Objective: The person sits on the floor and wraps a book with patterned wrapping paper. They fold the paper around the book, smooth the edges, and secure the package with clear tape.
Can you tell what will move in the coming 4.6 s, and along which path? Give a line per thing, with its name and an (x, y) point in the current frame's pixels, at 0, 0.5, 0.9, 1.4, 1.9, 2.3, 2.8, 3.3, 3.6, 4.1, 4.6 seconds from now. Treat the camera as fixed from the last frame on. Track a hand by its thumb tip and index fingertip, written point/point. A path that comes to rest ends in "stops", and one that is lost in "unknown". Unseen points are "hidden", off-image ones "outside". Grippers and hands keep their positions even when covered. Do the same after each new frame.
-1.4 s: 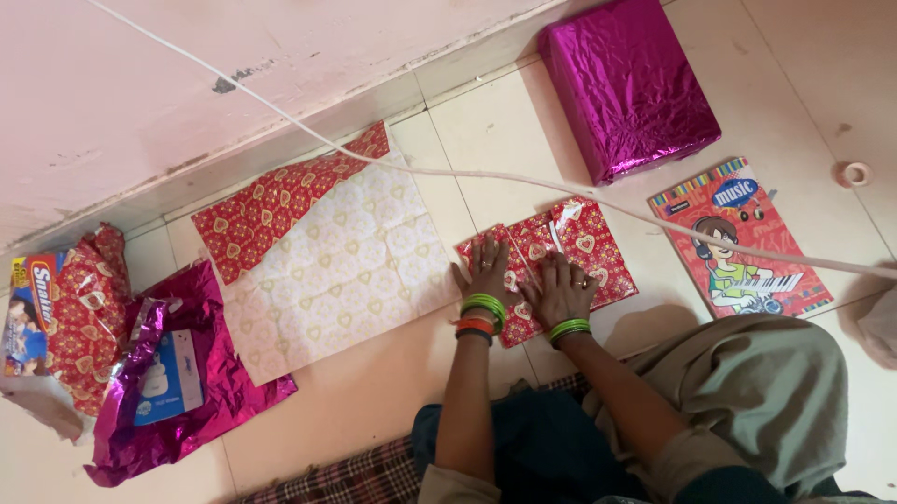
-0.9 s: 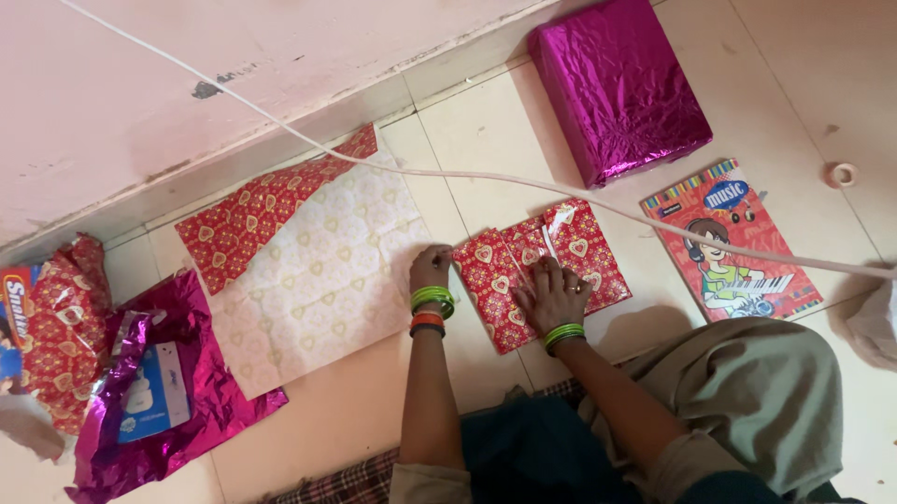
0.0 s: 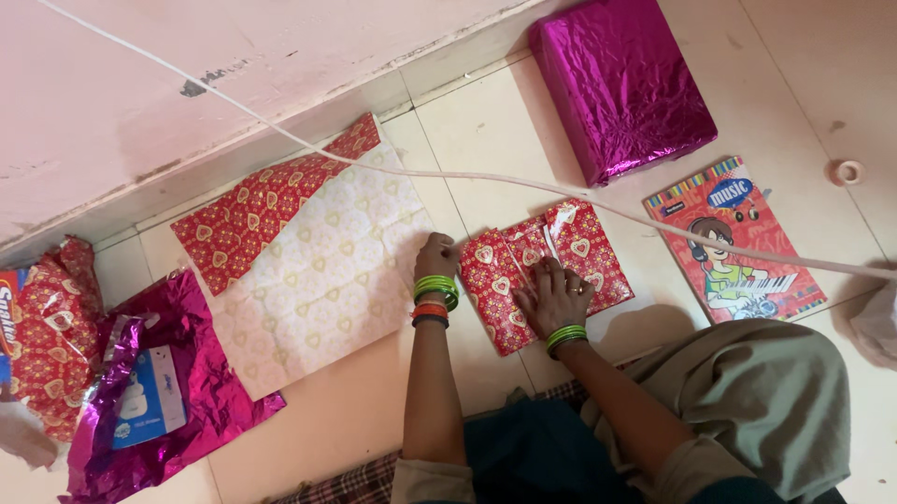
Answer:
left hand: (454, 249)/(448, 244) (479, 260)/(478, 252) (510, 276)/(494, 245) (527, 316)/(505, 284) (534, 330)/(509, 291) (541, 335)/(510, 290) (543, 336)/(509, 288) (529, 316)/(501, 281) (526, 312)/(480, 265) (511, 301)/(466, 245) (519, 293)/(495, 252)
right hand: (518, 293)/(538, 262) (518, 293)/(539, 263) (520, 293)/(539, 263) (521, 292)/(540, 264) (521, 293)/(541, 265) (521, 293)/(540, 264) (531, 329)/(538, 265) (532, 333)/(538, 265) stops

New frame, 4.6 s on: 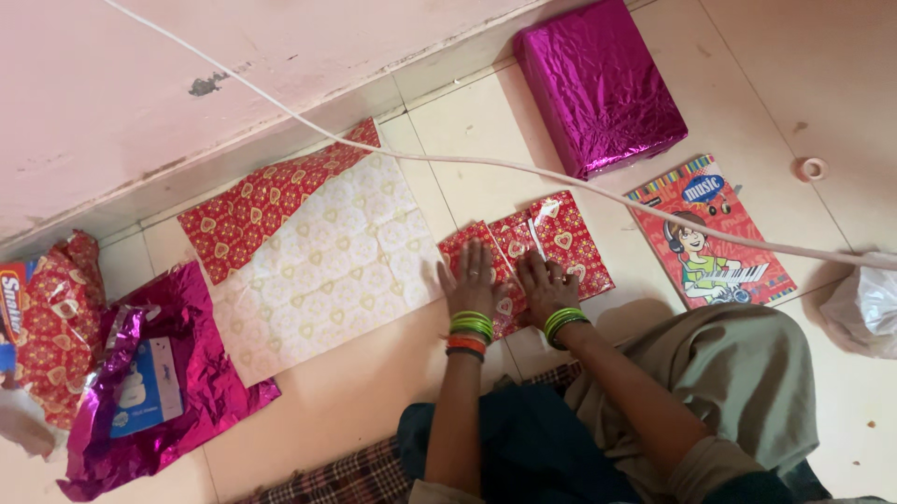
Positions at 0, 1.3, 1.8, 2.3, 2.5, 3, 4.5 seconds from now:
book wrapped in red heart-patterned paper: (526, 263) (519, 269) (518, 281) (514, 281) (510, 269) (492, 283) (513, 267)
left hand: (505, 285)/(481, 244) (519, 306)/(502, 274) (533, 350)/(505, 299) (497, 328)/(502, 296) (496, 322)/(496, 292) (463, 307)/(470, 294) (455, 310)/(449, 296)
right hand: (518, 326)/(521, 259) (568, 251)/(588, 240) (567, 268)/(590, 236) (574, 249)/(578, 226) (605, 224)/(599, 217) (544, 258)/(540, 264) (543, 338)/(520, 285)

